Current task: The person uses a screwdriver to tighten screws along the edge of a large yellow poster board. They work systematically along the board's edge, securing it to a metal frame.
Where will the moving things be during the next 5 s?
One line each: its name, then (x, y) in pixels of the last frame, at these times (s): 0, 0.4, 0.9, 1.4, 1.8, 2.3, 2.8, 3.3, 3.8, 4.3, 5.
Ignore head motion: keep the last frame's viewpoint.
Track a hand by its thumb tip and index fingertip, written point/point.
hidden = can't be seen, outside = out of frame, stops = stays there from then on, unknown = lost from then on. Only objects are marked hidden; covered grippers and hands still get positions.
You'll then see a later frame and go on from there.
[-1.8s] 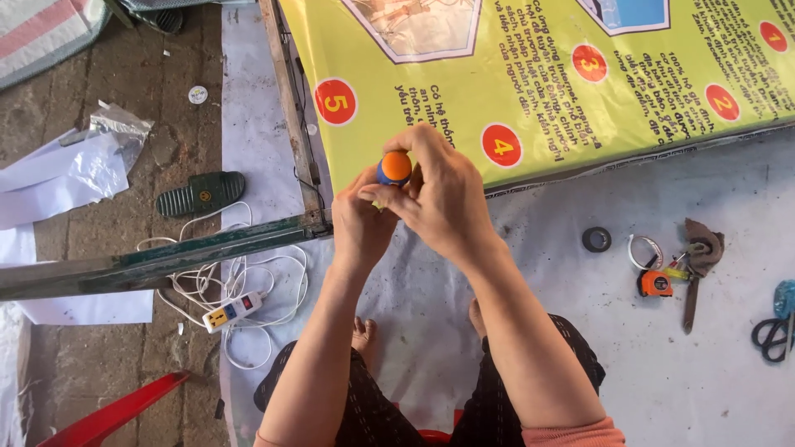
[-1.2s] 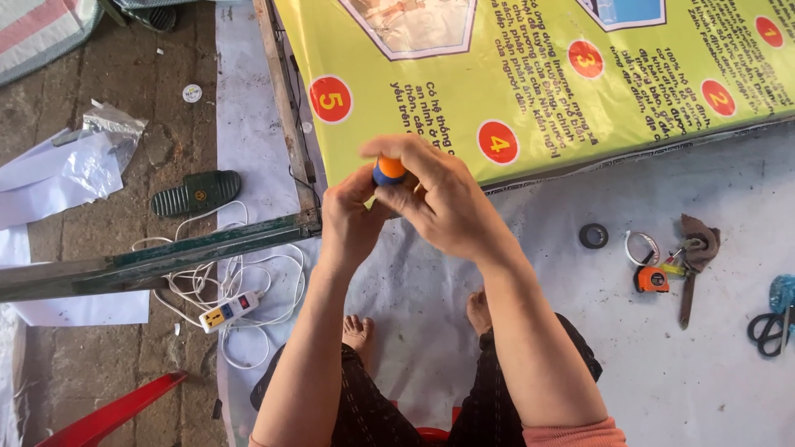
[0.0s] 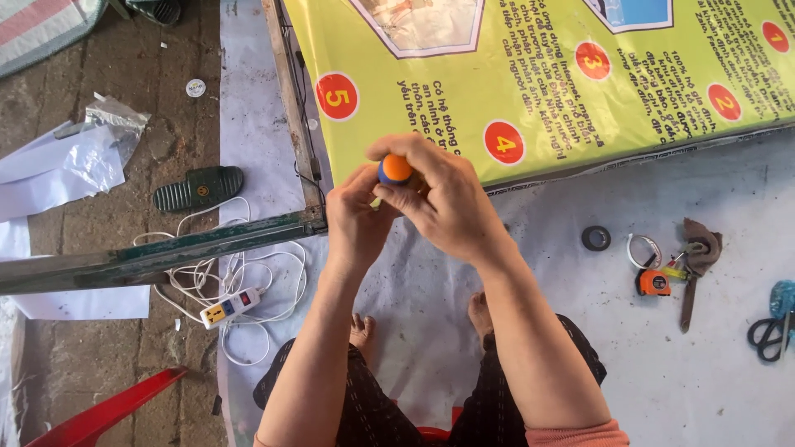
blue and orange screwdriver: (394, 173) (394, 166) (393, 161) (399, 166) (384, 170) (395, 167) (388, 170) (397, 172) (404, 170) (412, 163) (414, 166)
right hand: (372, 182)/(372, 153) (376, 177)/(378, 148) (364, 172)/(391, 141) (379, 180)/(381, 148) (364, 181)/(365, 151) (369, 175)/(384, 146) (352, 187)/(368, 150) (376, 186)/(376, 151) (380, 184)/(396, 148) (382, 181)/(403, 144) (385, 176)/(406, 145)

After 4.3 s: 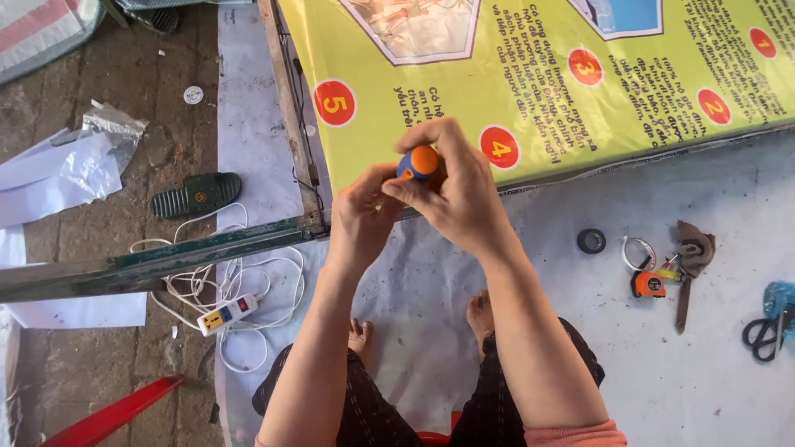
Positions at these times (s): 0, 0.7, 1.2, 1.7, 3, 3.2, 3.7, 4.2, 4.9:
blue and orange screwdriver: (415, 166) (417, 169) (403, 174) (412, 168) (408, 164) (408, 174) (395, 173) (404, 173) (403, 172)
right hand: (385, 182)/(407, 147) (389, 178)/(410, 148) (389, 184)/(388, 154) (387, 180)/(408, 151) (387, 171)/(396, 148) (373, 184)/(397, 154) (376, 188)/(387, 150) (383, 180)/(394, 153) (379, 181)/(402, 149)

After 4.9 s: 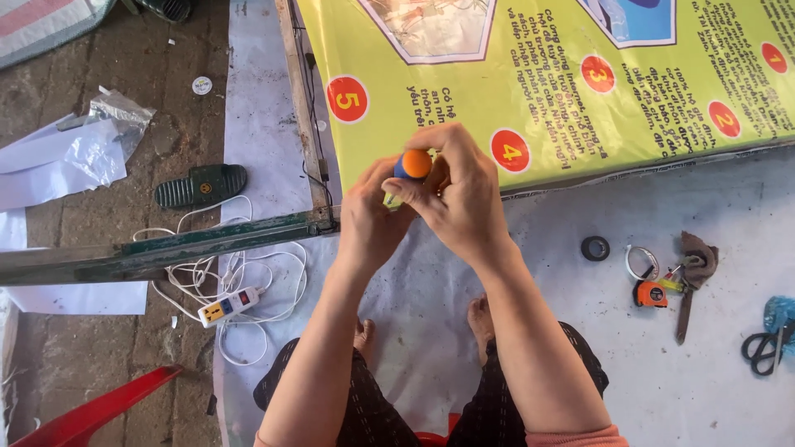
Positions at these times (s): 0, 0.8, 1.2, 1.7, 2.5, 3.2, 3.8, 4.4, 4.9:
blue and orange screwdriver: (410, 168) (421, 170) (420, 168) (425, 155) (427, 153) (438, 153) (437, 166) (437, 158) (428, 163)
left hand: (418, 186)/(423, 162) (413, 187)/(408, 149) (419, 195)/(419, 165) (385, 208)/(396, 187) (381, 204)/(396, 189) (390, 208)/(400, 192) (390, 209)/(399, 191) (384, 203)/(398, 188) (384, 204)/(400, 189)
right hand: (385, 176)/(410, 144) (391, 185)/(412, 148) (396, 177)/(414, 150) (426, 137)/(441, 118) (431, 165)/(437, 119) (459, 154)/(451, 125) (450, 162)/(457, 139) (474, 176)/(450, 125) (433, 156)/(441, 118)

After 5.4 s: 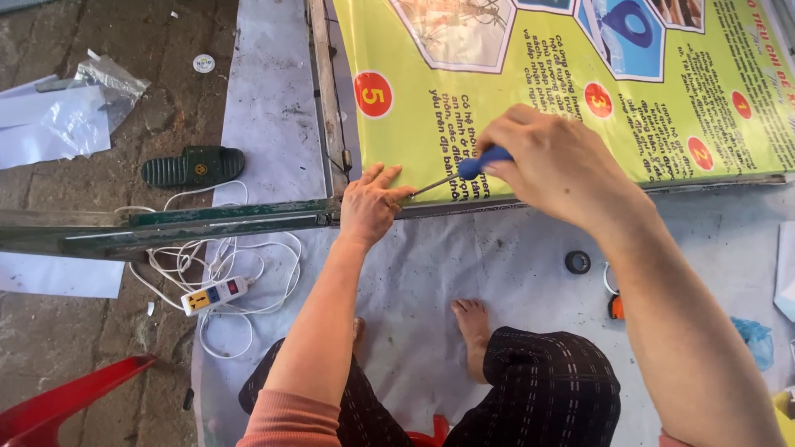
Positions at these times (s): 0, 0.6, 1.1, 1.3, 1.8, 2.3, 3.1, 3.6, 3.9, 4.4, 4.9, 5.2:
blue and orange screwdriver: (472, 166) (471, 166) (467, 167) (462, 169) (459, 168) (466, 170) (458, 173) (447, 166) (440, 171) (448, 175) (458, 175) (457, 177)
left hand: (394, 203)/(412, 190) (396, 206)/(408, 191) (393, 202)/(409, 189) (393, 202)/(408, 189) (394, 202)/(408, 189) (391, 204)/(405, 189) (409, 207)/(413, 171) (434, 184)/(435, 156) (440, 182)/(441, 162) (430, 195)/(435, 169) (432, 195)/(454, 153) (434, 199)/(441, 175)
right hand: (491, 163)/(490, 150) (497, 181)/(483, 142) (467, 146)/(496, 135) (492, 184)/(479, 143) (460, 163)/(482, 127) (482, 178)/(474, 135) (448, 159)/(483, 144) (426, 177)/(437, 137) (417, 180)/(438, 148) (429, 191)/(436, 156) (438, 183)/(452, 151) (445, 182)/(449, 158)

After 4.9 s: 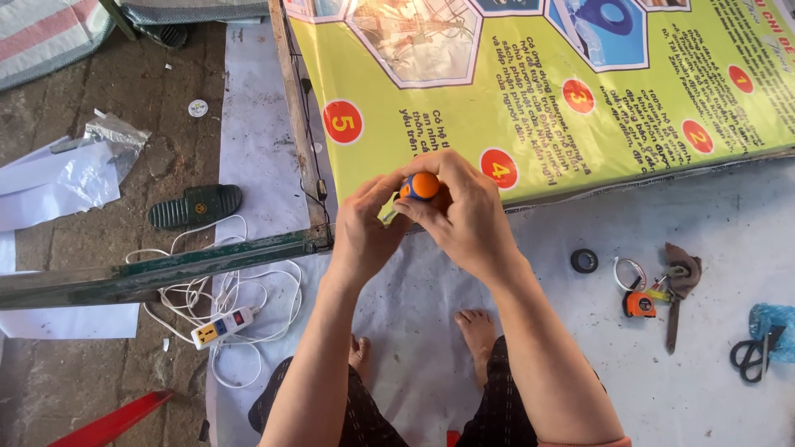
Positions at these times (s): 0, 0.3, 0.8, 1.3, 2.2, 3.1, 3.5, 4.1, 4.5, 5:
blue and orange screwdriver: (416, 190) (413, 193) (421, 194) (414, 201) (418, 193) (415, 194) (398, 198) (399, 192) stops
left hand: (405, 211)/(416, 169) (409, 214)/(411, 190) (418, 211)/(413, 164) (409, 214)/(416, 187) (411, 209)/(413, 192) (406, 207)/(407, 178) (401, 209)/(399, 192) (393, 208)/(398, 178) (395, 206)/(398, 187) (395, 213)/(399, 177)
right hand: (398, 200)/(407, 169) (404, 199)/(403, 176) (400, 207)/(413, 175) (388, 220)/(395, 189) (403, 208)/(405, 181) (388, 213)/(408, 177) (378, 215)/(391, 179) (382, 203)/(387, 177) (386, 202)/(387, 178) (384, 203)/(393, 176)

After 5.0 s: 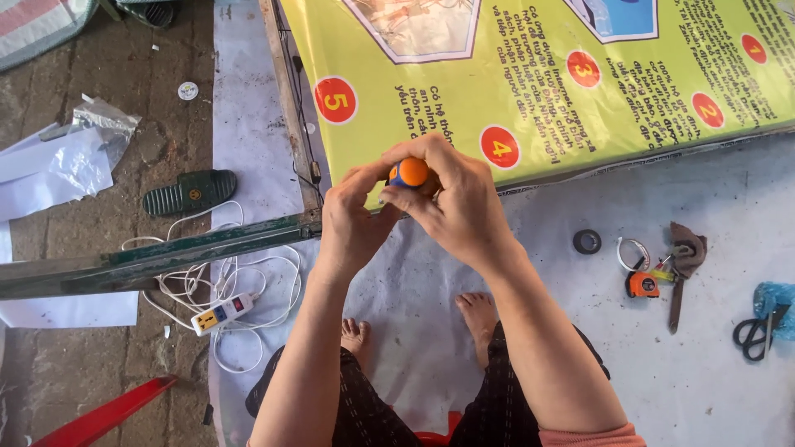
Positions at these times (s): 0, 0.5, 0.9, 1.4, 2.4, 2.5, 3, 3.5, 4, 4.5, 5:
blue and orange screwdriver: (406, 175) (402, 187) (407, 191) (413, 186) (441, 172) (455, 167) (588, 268) (639, 360) (699, 352) (649, 315) (632, 310)
small silver screw: hidden hidden hidden hidden hidden hidden (468, 208) (584, 267) (689, 263) (628, 249) (602, 247)
left hand: (396, 197)/(400, 159) (413, 195)/(410, 179) (412, 208)/(404, 177) (412, 198)/(413, 186) (388, 195)/(391, 190) (392, 191)/(394, 185) (469, 217)/(473, 207) (637, 319)/(679, 250) (501, 216)/(505, 183) (574, 174)/(576, 143) (543, 173)/(556, 148)
right hand: (384, 187)/(394, 158) (374, 206)/(388, 173) (383, 212)/(396, 171) (379, 203)/(398, 165) (429, 183)/(435, 138) (444, 176)/(455, 132) (644, 288)/(663, 300) (642, 394)/(647, 364) (693, 381)/(700, 357) (645, 339)/(649, 320) (632, 333)/(635, 315)

